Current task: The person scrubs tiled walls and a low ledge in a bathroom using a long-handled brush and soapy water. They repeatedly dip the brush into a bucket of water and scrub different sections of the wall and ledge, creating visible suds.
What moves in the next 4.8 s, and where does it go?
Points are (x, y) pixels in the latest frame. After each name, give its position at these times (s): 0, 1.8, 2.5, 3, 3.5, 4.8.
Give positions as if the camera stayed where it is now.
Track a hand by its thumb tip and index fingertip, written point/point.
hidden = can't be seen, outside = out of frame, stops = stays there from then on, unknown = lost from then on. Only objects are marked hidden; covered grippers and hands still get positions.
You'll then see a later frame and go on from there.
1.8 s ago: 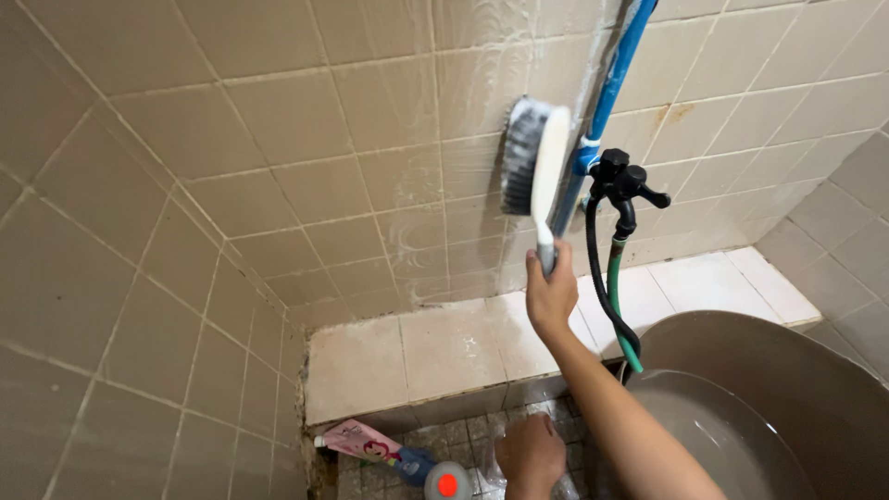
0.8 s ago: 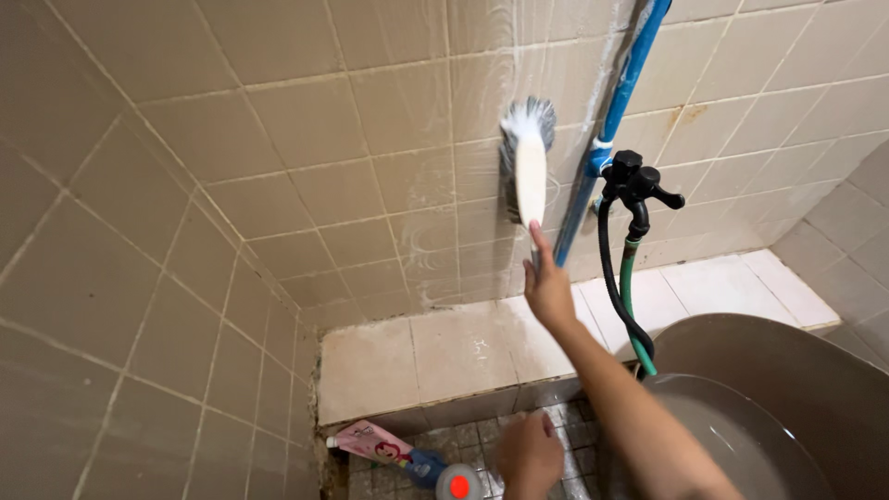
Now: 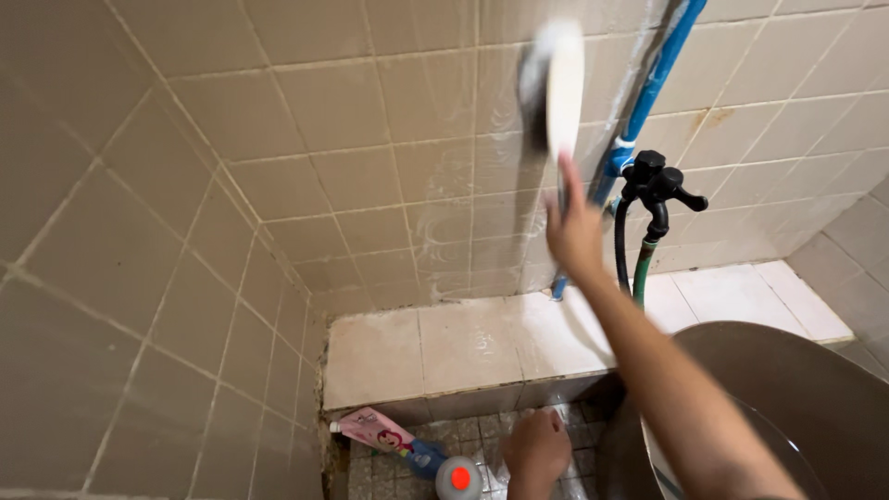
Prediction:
white scrub brush with grey bristles: (561, 122) hidden hidden (422, 121) hidden (393, 136)
left hand: (555, 426)/(557, 430) (533, 428)/(536, 434) (520, 426)/(520, 430) (527, 429)/(526, 431) (526, 437)/(521, 437) (526, 438)/(509, 444)

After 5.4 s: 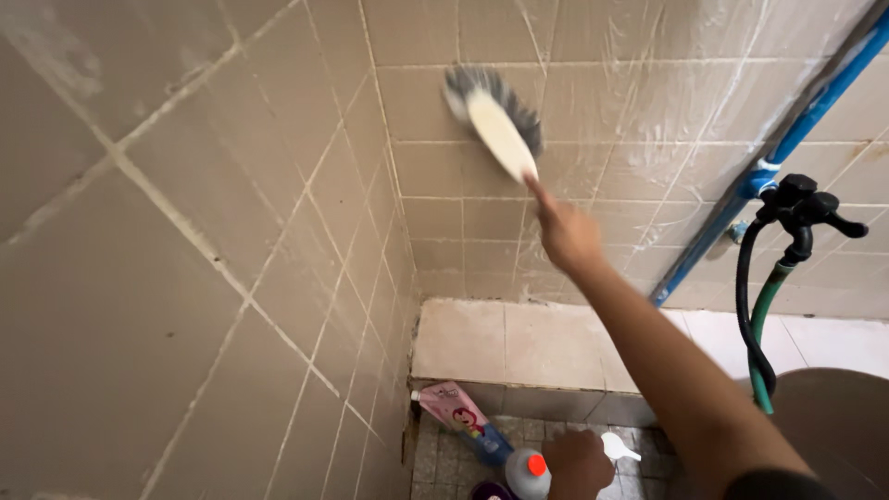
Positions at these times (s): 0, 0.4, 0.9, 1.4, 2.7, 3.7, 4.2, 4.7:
white scrub brush with grey bristles: (504, 142) (509, 44) (585, 296) (555, 346) (567, 176) (638, 232) (596, 205) (499, 207)
left hand: (596, 460)/(588, 452) (601, 456)/(593, 449) (617, 465)/(606, 458) (618, 450)/(612, 450) (638, 422)/(628, 425) (640, 419)/(630, 418) (651, 438)/(641, 445) (666, 445)/(662, 448)
right hand: (540, 209)/(530, 171) (545, 127)/(532, 86) (616, 284)/(595, 258) (617, 366)/(611, 347) (618, 214)/(641, 204) (676, 263)/(687, 263) (639, 246)/(650, 244) (555, 236)/(566, 233)

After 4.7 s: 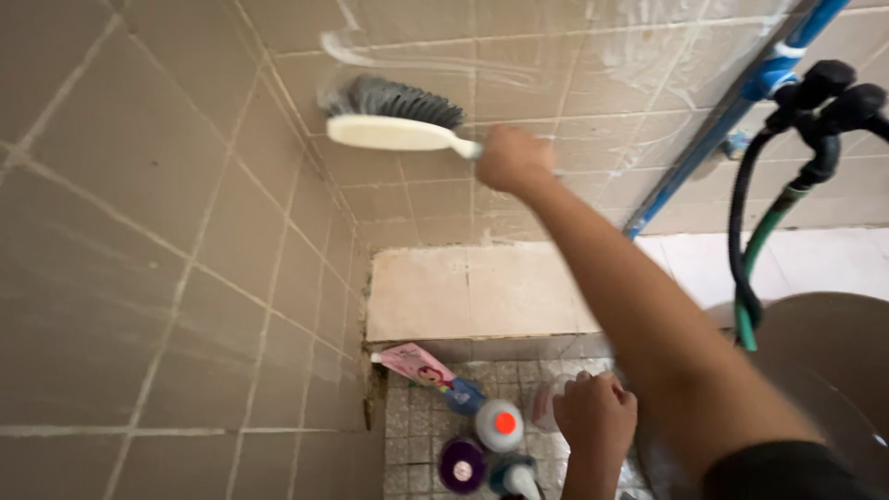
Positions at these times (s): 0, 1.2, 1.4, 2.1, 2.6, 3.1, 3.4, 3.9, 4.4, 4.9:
white scrub brush with grey bristles: (421, 132) (475, 157) (429, 157) (443, 193) (525, 224) (620, 230) (493, 229) (622, 243) (564, 250) (473, 257)
left hand: (621, 392)/(618, 394) (607, 380)/(598, 380) (609, 382)/(601, 385) (624, 390)/(615, 392) (640, 398)/(631, 394) (636, 402)/(625, 400) (642, 400)/(630, 401) (638, 409)/(626, 410) (624, 414)/(605, 399) (666, 435)/(649, 426)
right hand: (493, 162)/(507, 155) (538, 189)/(550, 189) (500, 185)/(505, 181) (514, 210)/(519, 211) (570, 233)/(579, 233) (656, 258)/(669, 256) (539, 245)/(545, 247) (649, 262)/(665, 260) (593, 263)/(610, 265) (517, 277)/(527, 275)

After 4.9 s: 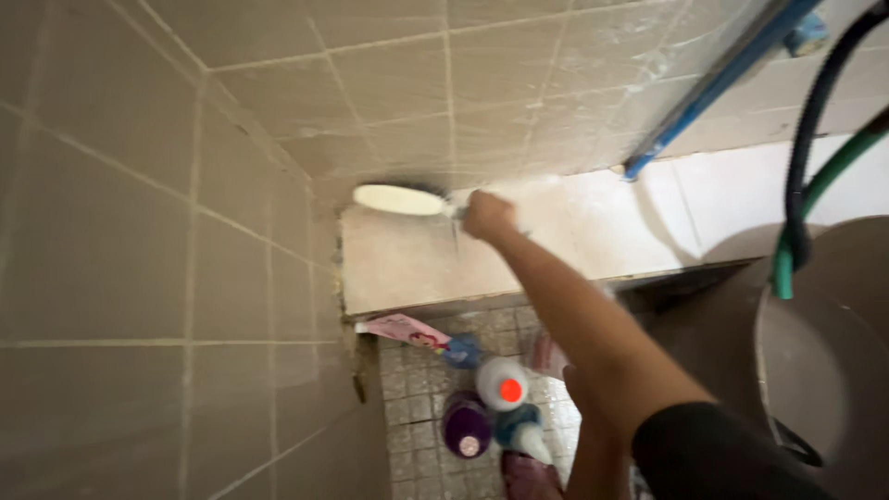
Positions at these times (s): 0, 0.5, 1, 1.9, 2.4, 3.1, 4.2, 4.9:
white scrub brush with grey bristles: (425, 203) (635, 214) (583, 226) (597, 275) (596, 263) (560, 218) (364, 280) (342, 244)
left hand: (632, 372)/(614, 364) (634, 376)/(622, 368) (568, 350)/(566, 350) (578, 328)/(580, 326) (584, 327)/(585, 328) (569, 327)/(568, 330) (413, 371)/(395, 364) (406, 377)/(383, 368)
right hand: (475, 220)/(486, 216) (654, 252)/(668, 253) (596, 272)/(599, 258) (618, 313)/(633, 320) (619, 296)/(636, 300) (589, 268)/(594, 267) (419, 304)/(428, 302) (377, 284)/(393, 286)

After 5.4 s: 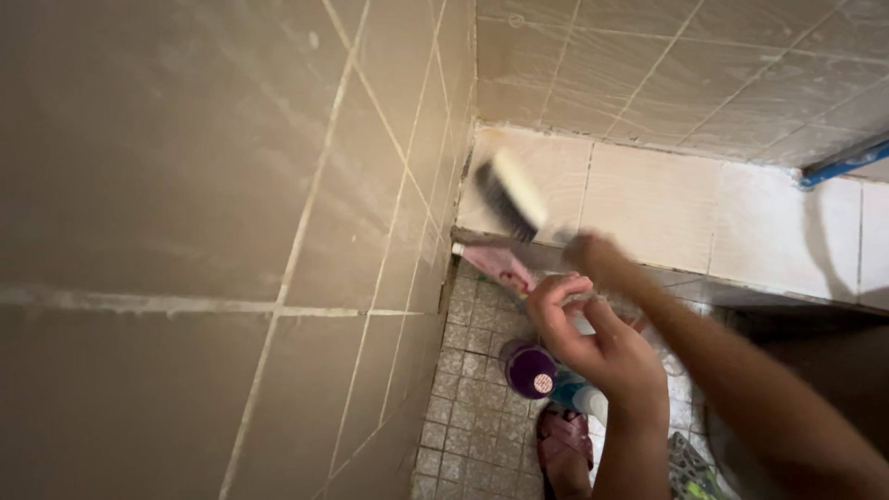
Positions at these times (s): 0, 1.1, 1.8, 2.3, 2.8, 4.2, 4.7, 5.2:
white scrub brush with grey bristles: (525, 206) (519, 214) (518, 214) (750, 243) (643, 229) (766, 309) (731, 256) (770, 268)
left hand: (595, 297)/(585, 283) (641, 308)/(636, 292) (649, 303)/(651, 290) (631, 306)/(637, 296) (659, 314)/(666, 303) (670, 314)/(686, 306) stops
right hand: (561, 280)/(566, 268) (560, 251)/(552, 229) (563, 272)/(562, 257) (758, 289)/(763, 270) (668, 279)/(662, 256) (734, 358)/(758, 336) (711, 308)/(704, 298) (700, 306)/(699, 302)

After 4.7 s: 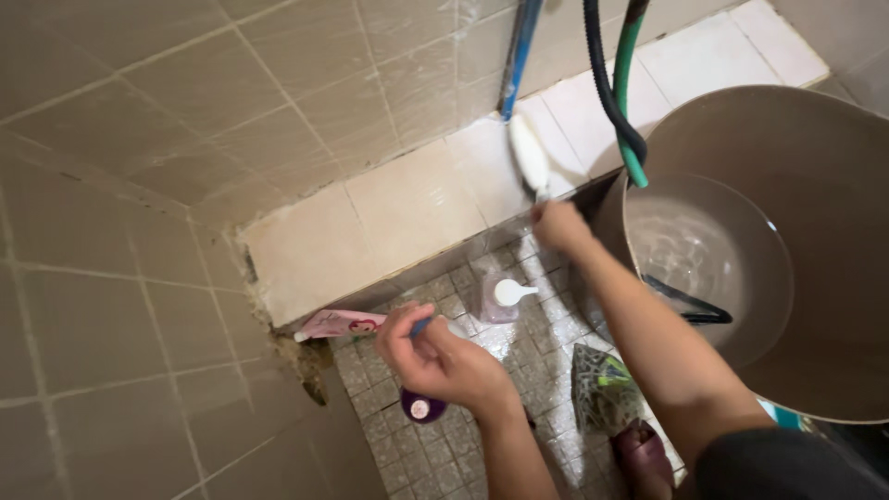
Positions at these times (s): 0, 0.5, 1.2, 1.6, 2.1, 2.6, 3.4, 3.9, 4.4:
white scrub brush with grey bristles: (533, 169) (566, 160) (538, 167) (580, 132) (523, 150) (524, 155) (569, 74) (558, 96) (544, 126)
left hand: (427, 323)/(428, 315) (430, 324)/(430, 311) (440, 316)/(442, 311) (443, 318)/(440, 309) (444, 312)/(444, 303) (454, 304)/(453, 295) (493, 279)/(497, 272) (515, 266)/(522, 259) (557, 249)/(565, 240)
right hand: (546, 223)/(539, 216) (539, 226)/(537, 222) (548, 229)/(549, 189) (571, 171)/(585, 147) (529, 178)/(533, 160) (525, 187)/(532, 168) (560, 115)/(565, 100) (544, 143)/(562, 116) (539, 161)/(546, 134)

